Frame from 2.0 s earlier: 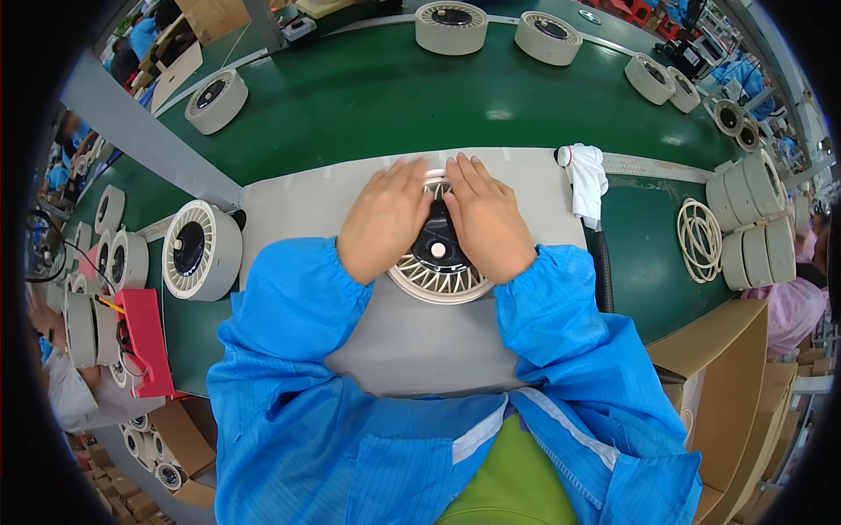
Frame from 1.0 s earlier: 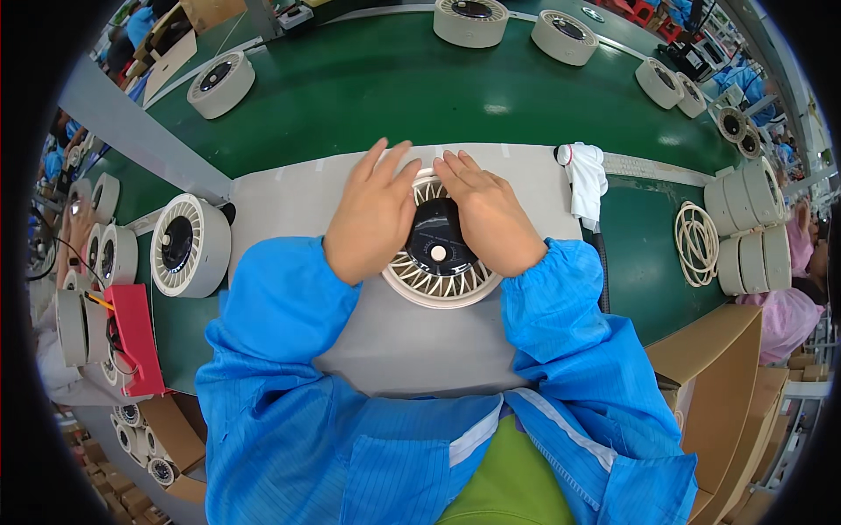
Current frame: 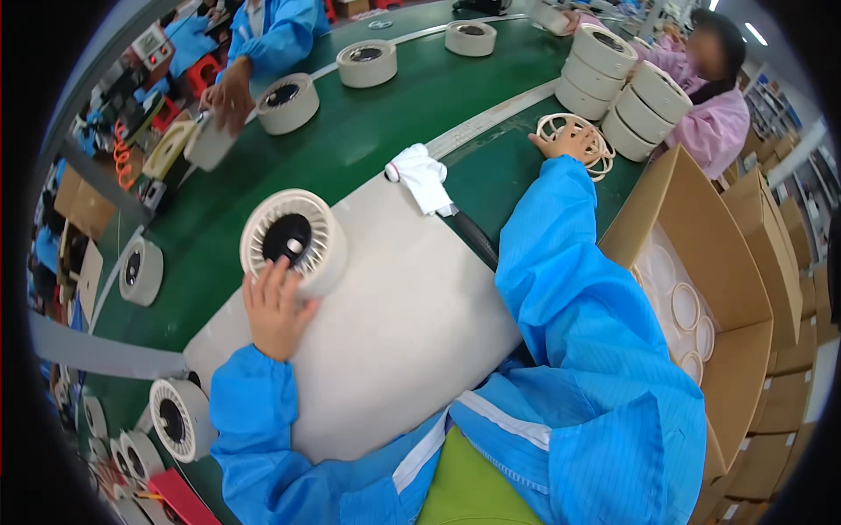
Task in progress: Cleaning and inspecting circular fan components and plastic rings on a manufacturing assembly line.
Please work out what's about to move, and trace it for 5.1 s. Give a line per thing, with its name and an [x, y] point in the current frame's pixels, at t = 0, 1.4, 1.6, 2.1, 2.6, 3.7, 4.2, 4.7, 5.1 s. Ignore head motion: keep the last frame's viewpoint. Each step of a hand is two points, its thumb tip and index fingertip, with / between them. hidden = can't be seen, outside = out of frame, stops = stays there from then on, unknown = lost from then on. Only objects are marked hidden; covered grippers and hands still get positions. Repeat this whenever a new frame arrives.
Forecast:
round cream fan with black center: [292, 243] [236, 182] [236, 182] hidden hidden hidden hidden hidden hidden
round cream fan with black center: [141, 272] [152, 253] [193, 271] [281, 319] [287, 319] [288, 313] [304, 305] [286, 289] [291, 288]
thin cream plastic ring: [574, 144] [347, 272] [362, 254] [325, 297] [326, 298] [333, 298] [318, 296] [311, 266] [312, 268]
cloth-wrapped hammer with black handle: [443, 206] [443, 206] [443, 206] [443, 206] [443, 206] [443, 206] [436, 203] [336, 213] [307, 224]
left hand: [314, 304]/[301, 277] [182, 253]/[151, 244] [240, 294]/[201, 263] [244, 320]/[277, 291] [268, 309]/[280, 298] [298, 277]/[285, 243] [355, 350]/[349, 321] [324, 338]/[297, 308] [329, 339]/[300, 308]
right hand: [532, 136]/[572, 120] [368, 246]/[357, 222] [389, 217]/[380, 206] [350, 249]/[335, 234] [351, 252]/[330, 238] [307, 263]/[290, 219] [413, 175]/[419, 143] [331, 206]/[324, 187] [305, 211]/[295, 190]

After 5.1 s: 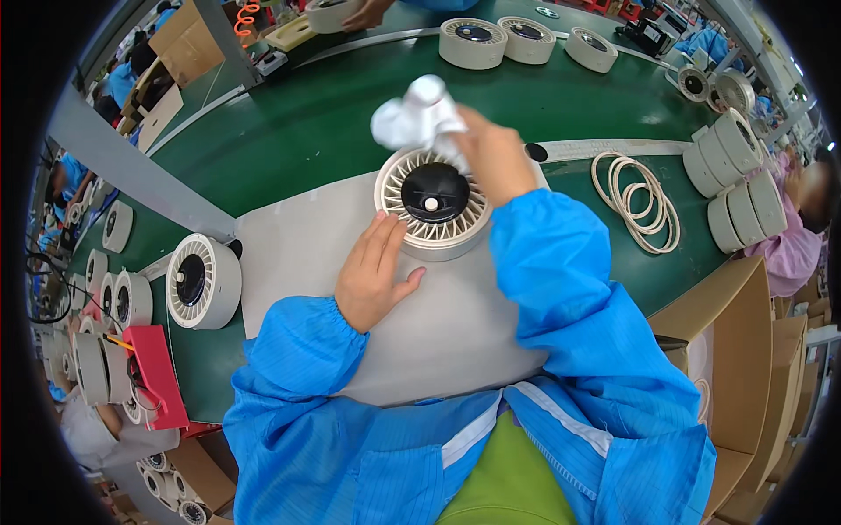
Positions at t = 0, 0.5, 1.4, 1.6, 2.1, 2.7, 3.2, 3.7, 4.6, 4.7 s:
round cream fan with black center: [434, 199] [512, 161] [627, 195] [627, 195] hidden hidden hidden hidden hidden hidden
thin cream plastic ring: [434, 194] [395, 103] [386, 87] hidden hidden hidden hidden hidden hidden hidden
cloth-wrapped hammer with black handle: [460, 151] [555, 197] [555, 197] [555, 197] [555, 197] [555, 202] [553, 259] [571, 264] stops
large bunch of cream plastic rings: hidden hidden [629, 359] [630, 356] [739, 396] [678, 230] [666, 252] [673, 255] stops
small bunch of cream plastic rings: hidden hidden [645, 414] [645, 414] [645, 414] [645, 414] [645, 414] [645, 414] [682, 401] [714, 376]
left hand: [412, 270]/[405, 226] [391, 151]/[390, 118] [345, 144]/[340, 122] [341, 145]/[336, 126] [464, 152]/[470, 128] [587, 243]/[587, 221] [583, 327]/[581, 311] [571, 304]/[592, 295] [531, 241]/[558, 223] [519, 223]/[546, 205]
right hand: [456, 139]/[452, 115] [575, 99]/[578, 71] [614, 362]/[640, 339] [619, 355]/[643, 332] [686, 369]/[691, 352] [688, 212]/[690, 201] [672, 250]/[686, 219] [651, 416]/[659, 391] [686, 392]/[682, 390] [720, 368]/[716, 365]

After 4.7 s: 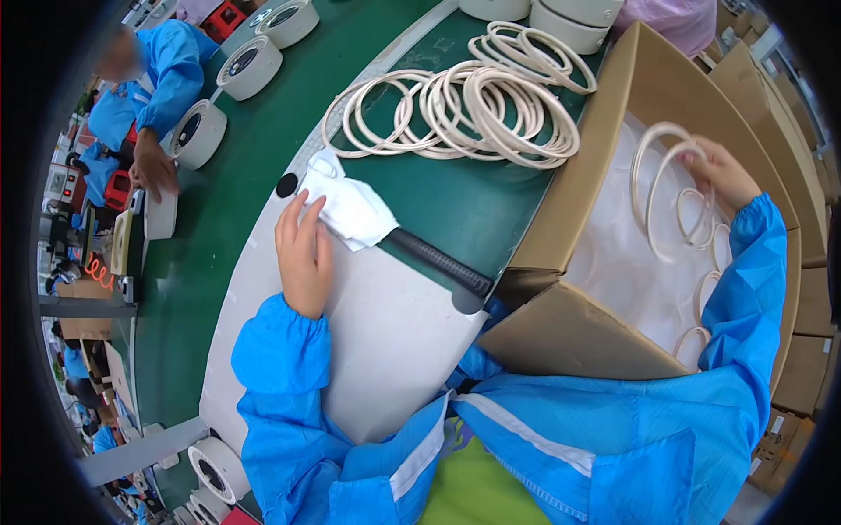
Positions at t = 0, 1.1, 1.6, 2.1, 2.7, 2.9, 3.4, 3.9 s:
white foam packing sheet: [644, 243] [644, 243] [644, 243] [644, 243] [733, 167] [174, 406] outside [422, 514]
left hand: [324, 235]/[327, 200] [334, 239]/[341, 213] [328, 241]/[334, 217] [331, 252]/[341, 228] [403, 308]/[394, 250] [388, 344]/[409, 268] outside [438, 465]/[428, 477]
right hand: [683, 162]/[676, 162] [710, 289]/[715, 263] [691, 284]/[702, 274] [628, 268]/[626, 228] unknown

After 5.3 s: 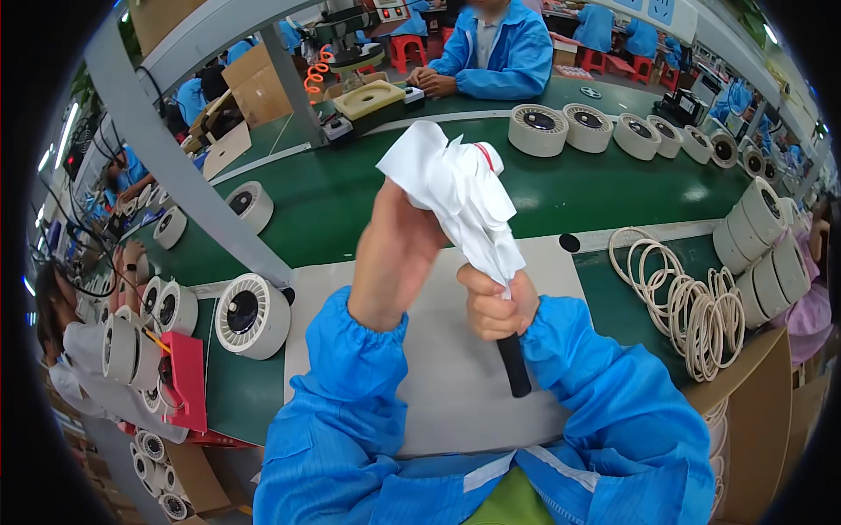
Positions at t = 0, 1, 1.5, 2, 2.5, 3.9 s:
cloth-wrapped hammer with black handle: [486, 249] [477, 290] [457, 270] [463, 267] [436, 237] [482, 232]
left hand: [386, 173]/[426, 144] [485, 247]/[519, 260] [417, 199]/[464, 194] [414, 191]/[459, 181] [356, 192]/[415, 161] [486, 240]/[484, 210]
right hand: [486, 246]/[491, 292] [525, 250]/[513, 224] [477, 296]/[478, 239] [469, 271]/[487, 219] [468, 297]/[457, 283] [524, 256]/[521, 238]

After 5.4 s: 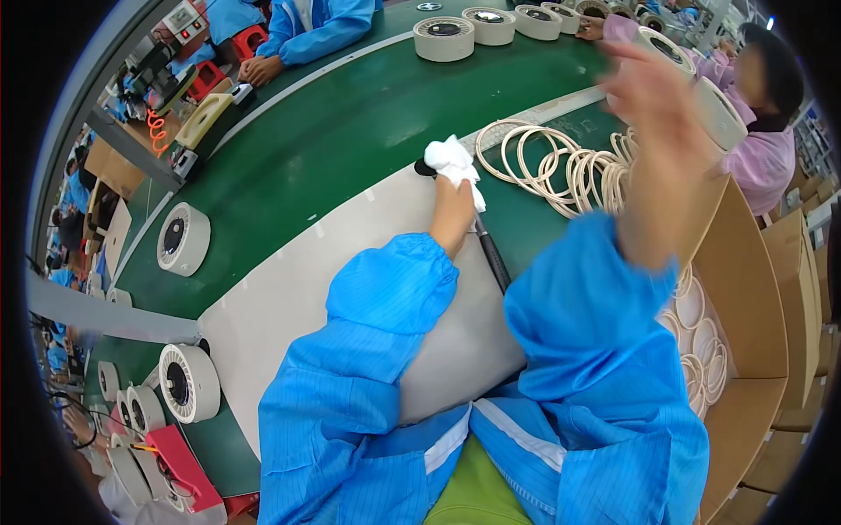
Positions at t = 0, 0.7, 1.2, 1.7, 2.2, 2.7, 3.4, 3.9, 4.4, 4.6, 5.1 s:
round cream fan with black center: [183, 239] [183, 239] [183, 239] [197, 218] [274, 242] [319, 266] [324, 272] [323, 272] [315, 272] [317, 270] [331, 274]
cloth-wrapped hammer with black handle: [470, 210] [468, 230] stops
thin cream plastic ring: hidden [593, 116] [555, 85] [557, 130] [404, 116] [320, 262] [325, 268] [324, 270] [315, 268] [316, 267] [328, 270]
left hand: [464, 175]/[457, 161] [211, 231]/[239, 211] [168, 303]/[199, 238] [225, 224]/[198, 201] [305, 288]/[282, 251] [247, 269]/[270, 248] [288, 251]/[288, 231] [279, 236]/[255, 210] [344, 335]/[303, 294] [310, 316]/[286, 278] [294, 267]/[279, 240]
right hand: [619, 102]/[612, 81] [614, 102]/[622, 109] [596, 75]/[596, 77] [575, 98]/[576, 95] [470, 79]/[465, 63] [338, 212]/[327, 197] [322, 233]/[314, 211] [313, 225]/[309, 182] [477, 138]/[478, 118] [360, 180]/[342, 159] [309, 247]/[291, 224]

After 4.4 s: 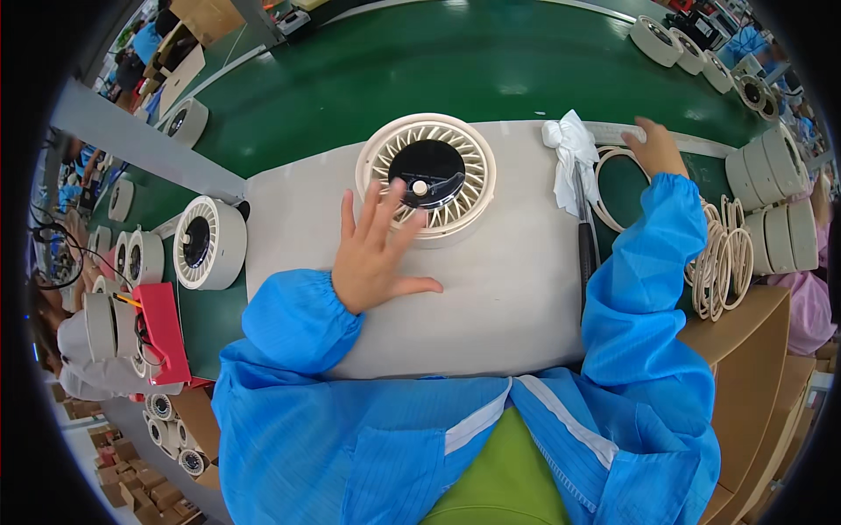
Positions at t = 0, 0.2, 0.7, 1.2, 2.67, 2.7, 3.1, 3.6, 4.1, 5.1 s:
round cream fan with black center: [426, 179] [423, 177] [430, 188] [424, 189] [421, 183] [421, 184] [422, 186] [382, 60] [385, 51] [385, 51]
cloth-wrapped hammer with black handle: [580, 203] [580, 203] [580, 203] [580, 203] [407, 153] [408, 153] [411, 159] [539, 170] [547, 173] [547, 173]
thin cream plastic ring: [426, 175] [423, 173] [430, 183] [424, 185] [420, 177] [420, 179] [422, 181] [377, 53] [384, 43] [384, 43]
thin cream plastic ring: [624, 190] [624, 190] [624, 190] [624, 190] [624, 190] [624, 190] [624, 190] [624, 190] [637, 181] [370, 148]
left hand: [428, 259]/[412, 197] [395, 223]/[387, 172] [393, 164]/[386, 130] [421, 247]/[387, 177] [432, 252]/[443, 229] [431, 253]/[442, 230] [429, 255]/[440, 227] [392, 104]/[387, 68] [398, 87]/[356, 56] [397, 99]/[401, 89]
right hand: [618, 130]/[624, 112] [511, 109]/[499, 81] [421, 150]/[408, 119] [599, 75]/[594, 60] [366, 96]/[412, 78] [363, 101]/[409, 81] [368, 132]/[408, 97] [548, 132]/[551, 90] [667, 154]/[664, 141] [405, 120]/[406, 118]

